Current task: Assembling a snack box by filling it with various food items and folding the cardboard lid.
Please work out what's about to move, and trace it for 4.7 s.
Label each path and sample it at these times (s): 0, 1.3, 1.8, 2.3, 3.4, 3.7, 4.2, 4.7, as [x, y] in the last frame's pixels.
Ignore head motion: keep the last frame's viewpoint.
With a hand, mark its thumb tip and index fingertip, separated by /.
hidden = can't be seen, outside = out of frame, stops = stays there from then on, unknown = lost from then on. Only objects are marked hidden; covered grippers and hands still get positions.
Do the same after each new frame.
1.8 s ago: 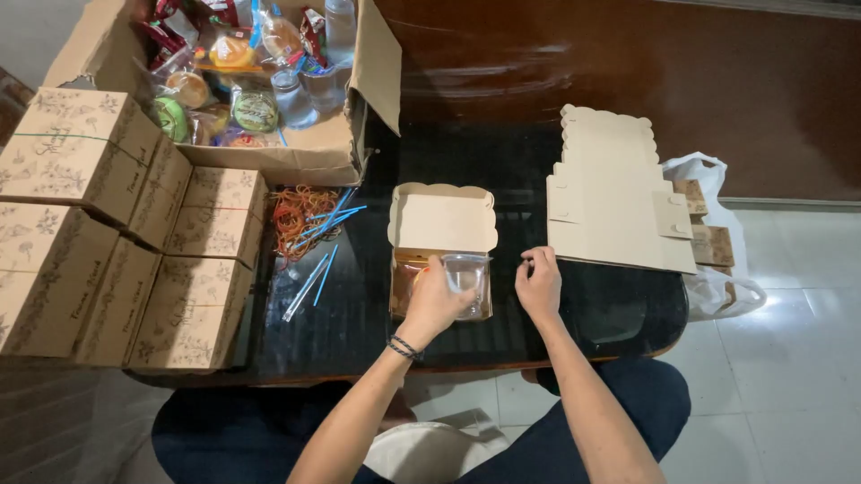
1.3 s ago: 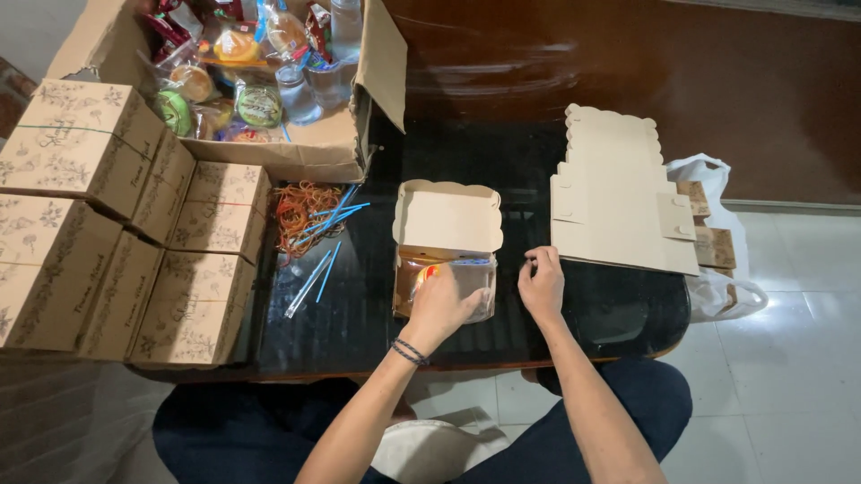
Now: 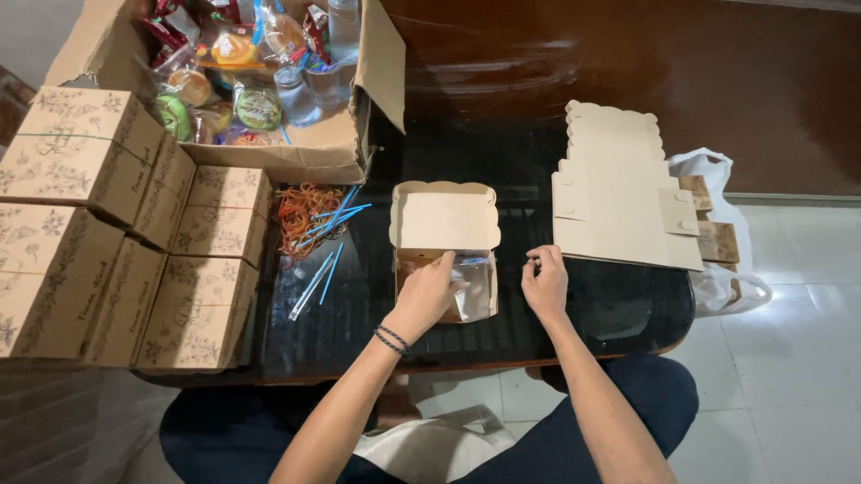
red and white snack packet: [316, 32] [316, 32] [316, 32] [316, 32] [312, 38] [400, 215] [427, 282] [433, 284]
left hand: [459, 288]/[452, 260] [401, 267]/[406, 251] [275, 152]/[265, 142] [264, 123]/[253, 99] [332, 67]/[310, 31] [402, 241]/[388, 224] [427, 306]/[420, 281] [435, 308]/[428, 282]

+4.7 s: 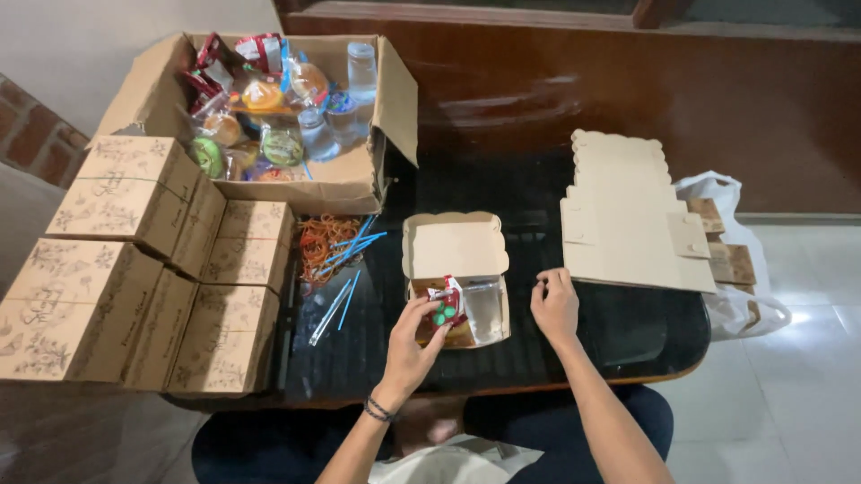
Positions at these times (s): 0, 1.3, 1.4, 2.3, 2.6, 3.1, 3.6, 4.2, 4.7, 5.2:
left hand: [448, 328]/[441, 303] [439, 329]/[436, 308] [438, 328]/[435, 307] [442, 313]/[447, 280] [438, 314]/[454, 299] [446, 327]/[448, 314] [451, 329]/[443, 319] [472, 354]/[451, 311] [458, 343]/[450, 313] [461, 347]/[458, 313]

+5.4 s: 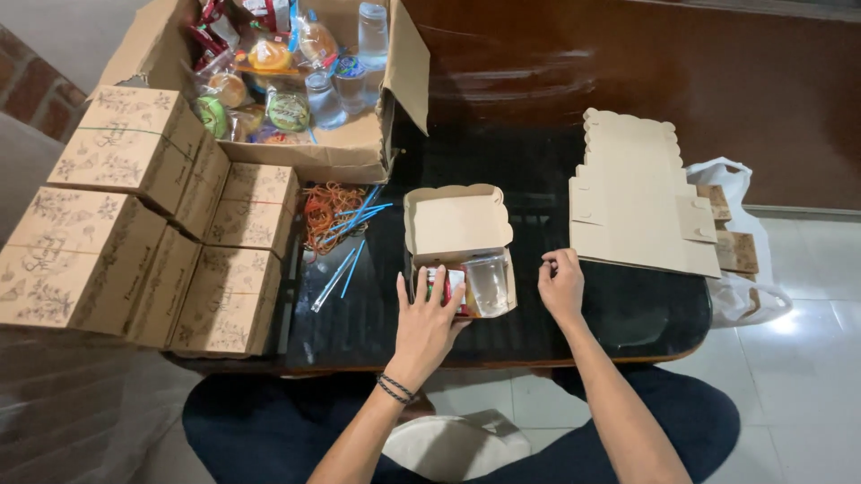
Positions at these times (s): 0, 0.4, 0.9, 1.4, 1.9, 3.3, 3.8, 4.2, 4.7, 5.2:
red and white snack packet: [443, 290] [452, 297] [466, 287] [467, 273] stops
blue drinking straw: [352, 269] [352, 269] [352, 269] [352, 269] [348, 264] [342, 228] [356, 232] [471, 258] stops
left hand: [465, 322]/[463, 288] [460, 324]/[466, 277] [462, 322]/[442, 276] [393, 312]/[385, 294] [335, 289]/[334, 288] [333, 258]/[338, 255] [349, 254]/[350, 253] [434, 267]/[440, 265] [417, 264]/[419, 256] [406, 290]/[405, 274]
right hand: [549, 265]/[545, 262] [546, 266]/[543, 262] [541, 255]/[530, 253] [518, 263]/[530, 232] [492, 279]/[502, 244] [493, 277]/[501, 243] [492, 278]/[500, 245] [489, 279]/[498, 246] [490, 278]/[497, 244] [500, 267]/[513, 238]

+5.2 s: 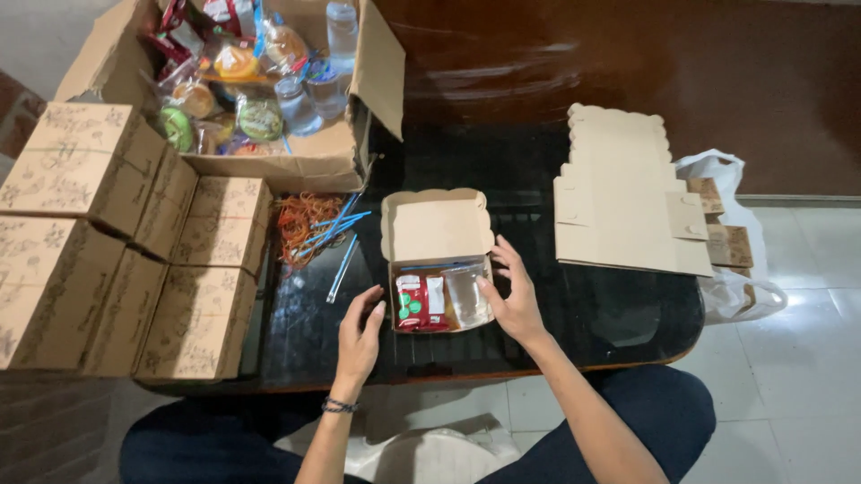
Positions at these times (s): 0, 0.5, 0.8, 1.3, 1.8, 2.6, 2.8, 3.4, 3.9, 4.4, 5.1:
kraft snack box with scalloped lid: [437, 268] [441, 269] [436, 270] [436, 272] [440, 279] [443, 301] [442, 303] [442, 287] [428, 285] stops
left hand: [382, 305]/[381, 287] [395, 267]/[400, 260] [390, 268]/[401, 271] [387, 271]/[392, 256] [391, 271]/[395, 257] [393, 362]/[368, 300] [414, 356]/[373, 309] [399, 322]/[400, 279] [388, 321]/[378, 272] [386, 327]/[388, 285] [383, 323]/[383, 286]
right hand: [478, 277]/[491, 246] [485, 274]/[498, 250] [485, 268]/[504, 234] [489, 253]/[487, 236] [489, 262]/[485, 244] [475, 299]/[477, 267] [492, 320]/[469, 277] [495, 323]/[464, 277] [467, 318]/[454, 276] [453, 322]/[458, 283] [461, 313]/[469, 281]

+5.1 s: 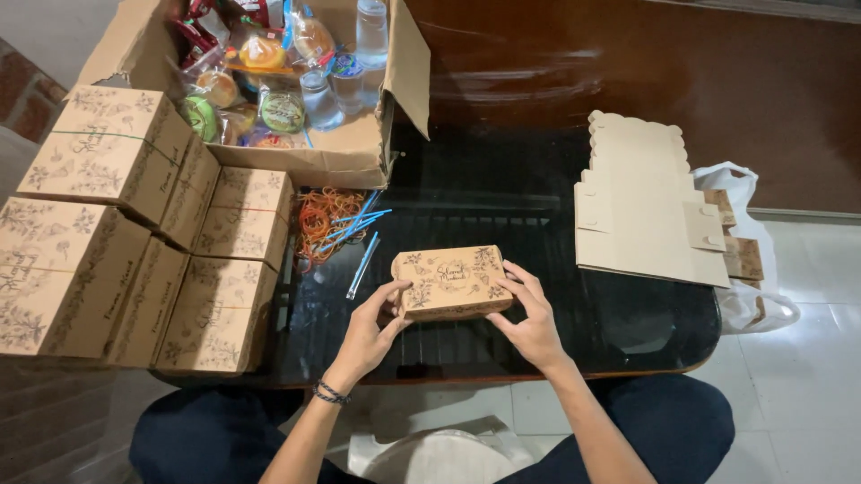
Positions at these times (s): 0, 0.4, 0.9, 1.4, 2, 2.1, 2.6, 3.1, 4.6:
left hand: [406, 320]/[407, 283] [412, 322]/[409, 281] [424, 321]/[409, 281] [418, 321]/[408, 283] [424, 325]/[410, 284] [422, 314]/[411, 284] [421, 309]/[410, 284] [417, 309]/[430, 278] [473, 314]/[436, 251]
right hand: [486, 313]/[496, 281] [477, 323]/[494, 287] [483, 323]/[501, 270] [490, 313]/[495, 274] [487, 312]/[494, 281] [489, 306]/[494, 282] [491, 298]/[495, 282] [484, 284]/[493, 245] [462, 284]/[472, 246]

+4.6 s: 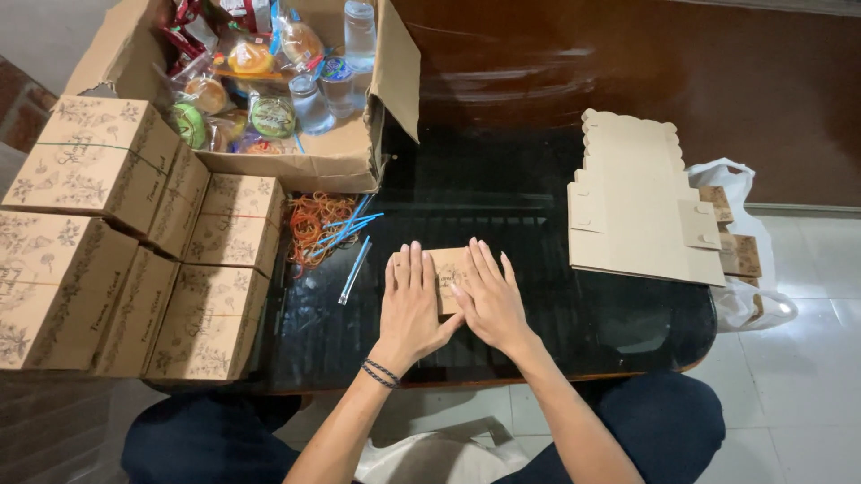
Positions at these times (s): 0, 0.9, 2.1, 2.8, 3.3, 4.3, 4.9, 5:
thin rubber band: hidden hidden [389, 233] [500, 280] [490, 288] [497, 283] [486, 292] [484, 291]
left hand: [464, 320]/[427, 257] [328, 208]/[322, 204] [397, 220]/[387, 221] [481, 282]/[494, 282] [465, 283]/[478, 284] [472, 234]/[472, 235] [464, 240]/[466, 243] [465, 239]/[463, 242]
right hand: [453, 290]/[464, 252] [466, 296]/[476, 258] [487, 282]/[500, 257] [508, 285]/[517, 281] [502, 291]/[510, 291] [491, 345]/[510, 306] [469, 352]/[498, 311] [464, 351]/[496, 313]

